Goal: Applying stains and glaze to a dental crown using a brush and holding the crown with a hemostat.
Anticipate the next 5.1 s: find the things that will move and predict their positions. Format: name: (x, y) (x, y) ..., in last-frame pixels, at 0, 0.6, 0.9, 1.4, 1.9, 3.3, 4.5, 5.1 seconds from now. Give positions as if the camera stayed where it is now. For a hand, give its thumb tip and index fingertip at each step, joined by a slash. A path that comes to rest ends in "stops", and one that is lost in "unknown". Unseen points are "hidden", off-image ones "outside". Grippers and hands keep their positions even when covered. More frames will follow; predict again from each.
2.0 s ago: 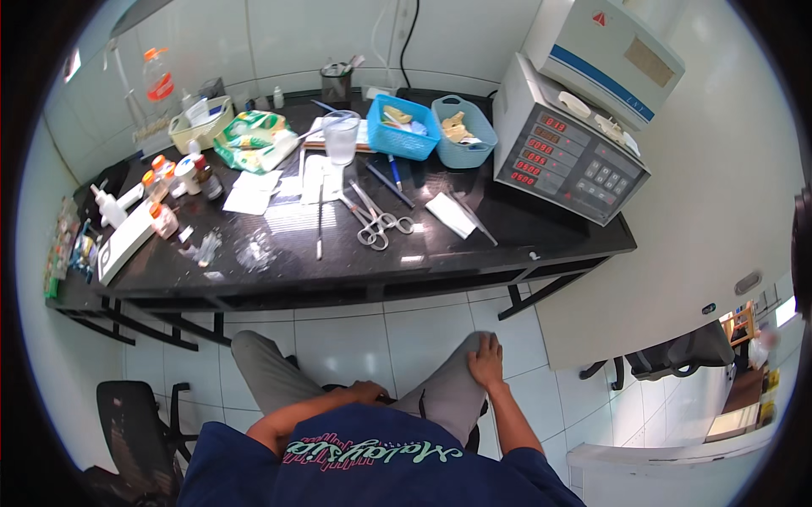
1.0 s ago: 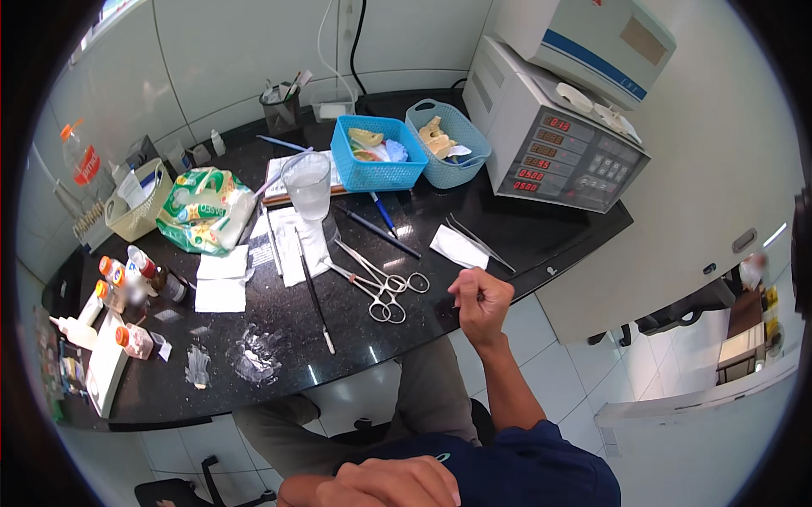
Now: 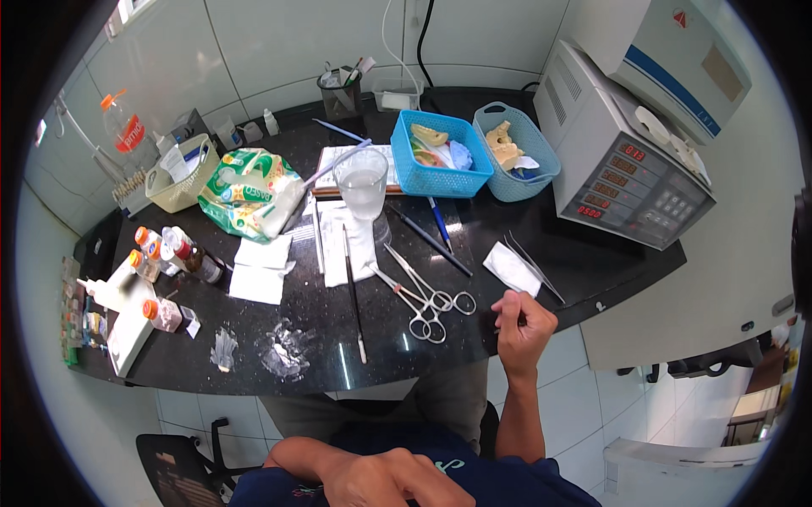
clear plastic cup: (362, 184) (362, 184) (362, 184) (362, 184) (362, 184) (353, 186) (285, 139) (283, 137)
left hand: outside (472, 421)/(488, 406) (523, 380)/(522, 391) outside outside (225, 391)/(213, 381) (196, 399)/(191, 390) (343, 215)/(338, 174)
right hand: (509, 291)/(502, 310) (501, 315)/(492, 333) (499, 314)/(491, 331) (502, 295)/(497, 316) (525, 285)/(513, 287) (358, 186)/(368, 122) (278, 142)/(289, 97) (449, 183)/(446, 163)

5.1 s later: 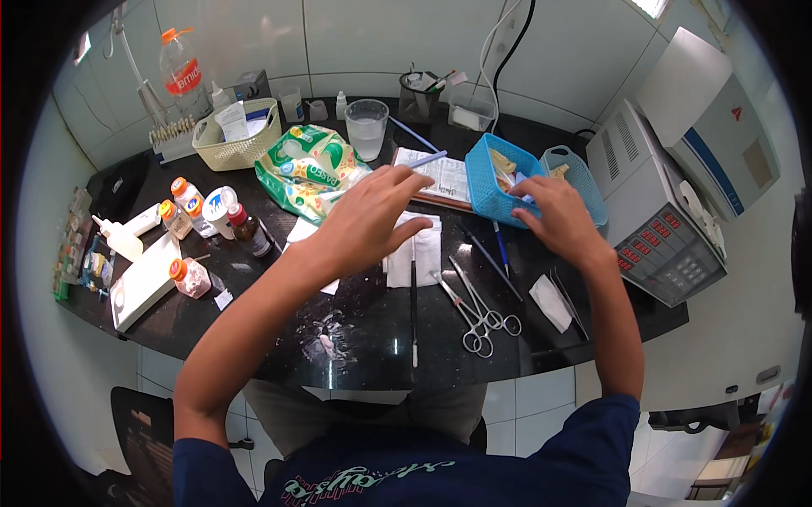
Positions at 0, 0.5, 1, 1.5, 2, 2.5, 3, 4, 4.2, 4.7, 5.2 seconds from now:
bright blue square basket: (504, 181) (496, 157) (491, 140) stops
thin blue brush: (501, 248) (501, 248) (501, 248) (501, 248) (517, 207) (534, 233) stops
dark gray fine-tipped brush: (495, 265) (495, 265) (495, 265) (495, 265) (495, 265) (493, 264) (543, 246) (469, 217) (491, 198) (444, 152) (441, 159)
lavender-handled brush: (422, 161) (422, 161) (422, 161) (422, 161) (422, 161) (422, 161) (422, 161) (435, 149) (385, 159) (319, 190) (327, 174)
brown palette lid with label: (438, 177) (451, 186) (446, 182) (446, 184) (445, 184) (446, 184) (452, 198) (438, 208) (455, 187) (425, 147) (420, 151)
left hand: (425, 223)/(429, 182) (448, 212)/(456, 155) (436, 209)/(446, 156) (431, 207)/(440, 155) (430, 206)/(439, 153) (428, 209)/(440, 155) (430, 221)/(445, 168) (412, 159)/(418, 153) (364, 180)/(370, 173) (316, 192)/(317, 184) (359, 213)/(358, 198)
right hand: (519, 215)/(519, 195) (513, 171)/(511, 163) (503, 148)/(500, 137) (499, 150)/(500, 138) (520, 226)/(525, 216) (506, 248)/(514, 238) (553, 264)/(547, 242) (462, 243)/(464, 193) (474, 222)/(486, 178) (425, 171)/(456, 152) (429, 181)/(454, 163)

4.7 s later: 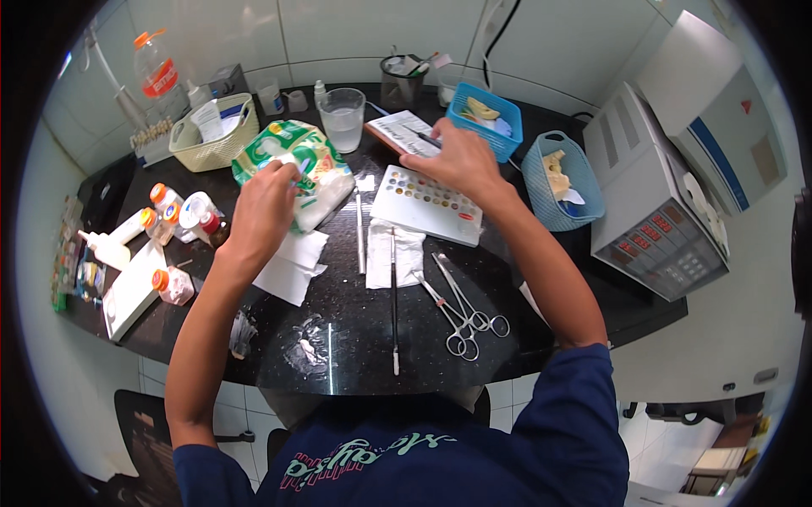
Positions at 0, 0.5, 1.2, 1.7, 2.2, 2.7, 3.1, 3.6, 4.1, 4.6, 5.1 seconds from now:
dark gray fine-tipped brush: (428, 139) (424, 146) (496, 251) (487, 280) stops
brown palette lid with label: (406, 134) (401, 139) (424, 147) stops
left hand: (292, 189)/(293, 180) (332, 212)/(330, 195) (404, 308)/(406, 272) (348, 344)/(358, 328) (350, 461)/(358, 454) (292, 444)/(291, 435) (383, 342)/(382, 322) (429, 286)/(414, 276) (401, 317)/(394, 308) (409, 285)/(406, 278) (470, 99)/(466, 91)
right hand: (406, 160)/(441, 138) (411, 170)/(439, 150) (509, 260)/(504, 247) (514, 271)/(517, 255) (517, 101)/(515, 102) (490, 113)/(488, 108) (498, 97)/(499, 101) (478, 127)/(481, 116) (469, 101)/(481, 104) (491, 94)/(492, 96) (503, 99)/(502, 107)

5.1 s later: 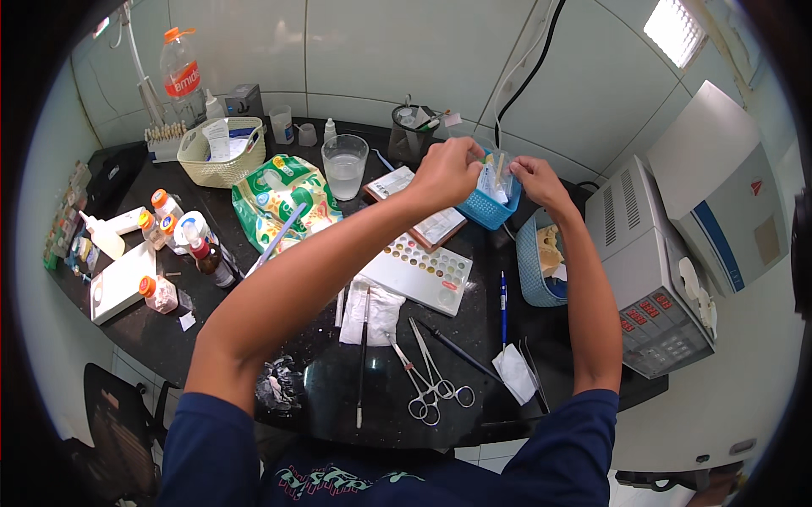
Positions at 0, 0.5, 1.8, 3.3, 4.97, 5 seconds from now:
hemostat with rubber band: (414, 384) (414, 384) (414, 384) (421, 374) (388, 440) (389, 441)
small dental crown: hidden hidden hidden (333, 365) (341, 399) (342, 400)
small clear plastic bag: (496, 176) (490, 180) hidden (470, 193) stops
left hand: (478, 165)/(475, 155) (492, 162)/(486, 151) (519, 202)/(511, 187) (326, 370)/(335, 351) (343, 406)/(335, 395) (343, 406)/(335, 395)
right hand: (512, 166)/(510, 173) (502, 181)/(514, 179) (530, 210)/(518, 183) (436, 381)/(436, 361) (397, 479)/(385, 425) (397, 479)/(385, 426)

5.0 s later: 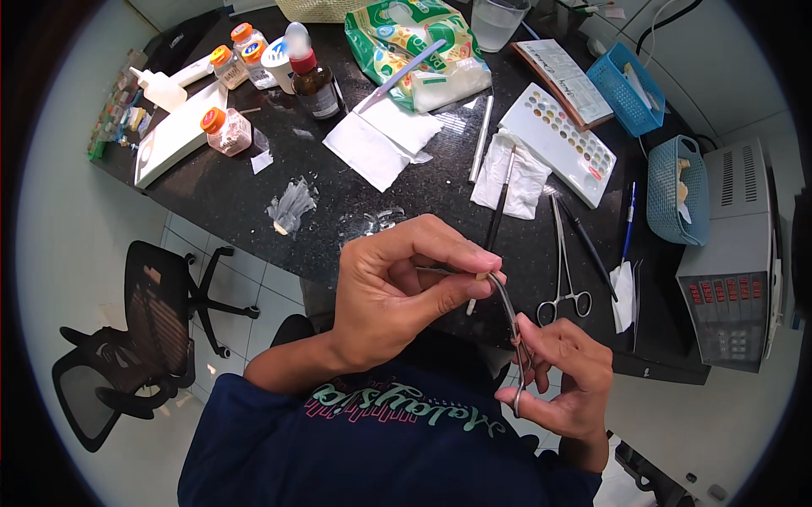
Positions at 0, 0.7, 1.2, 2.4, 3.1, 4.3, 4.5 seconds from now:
dark gray fine-tipped brush: (589, 248) (589, 248) (604, 231) (652, 206) (654, 208) (669, 223) (707, 270)
hemostat with rubber band: (515, 340) (468, 350) (464, 336) (470, 403) (465, 401) (468, 402) (476, 385)
small dental crown: (483, 274) (454, 268) (467, 260) (448, 375) (449, 365) (457, 364) (468, 343)
left hand: (478, 283)/(480, 265) (466, 323)/(477, 318) (468, 310)/(477, 303) (454, 391)/(464, 381) (454, 386)/(462, 379) (461, 386)/(465, 380) (472, 372)/(479, 363)
right hand: (499, 391)/(518, 319) (482, 403)/(486, 355) (612, 252)/(608, 233) (620, 191)/(617, 190) (620, 192)/(616, 191) (638, 197)/(636, 195) (714, 278)/(716, 248)

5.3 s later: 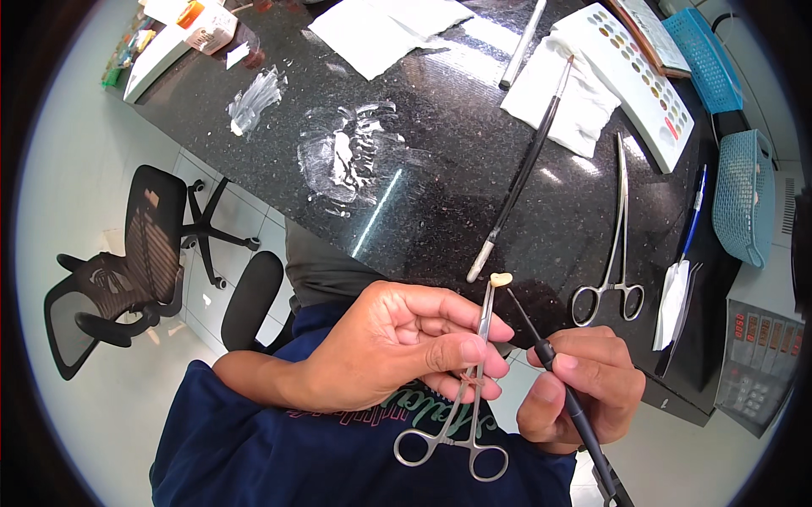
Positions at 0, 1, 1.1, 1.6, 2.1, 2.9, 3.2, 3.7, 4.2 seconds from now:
left hand: (478, 338)/(498, 330) (479, 346)/(493, 335) (480, 346)/(491, 336) (471, 334)/(484, 336) (469, 331)/(483, 336) (465, 335)/(482, 336) (461, 337)/(479, 338) (463, 339)/(478, 336) (471, 354)/(478, 340)
right hand: (538, 372)/(571, 357) (525, 370)/(556, 354) (525, 370)/(556, 354) (523, 365)/(564, 354) (516, 364)/(551, 356) (517, 361)/(551, 350) (518, 361)/(553, 352) (517, 375)/(552, 363) (518, 365)/(554, 353)

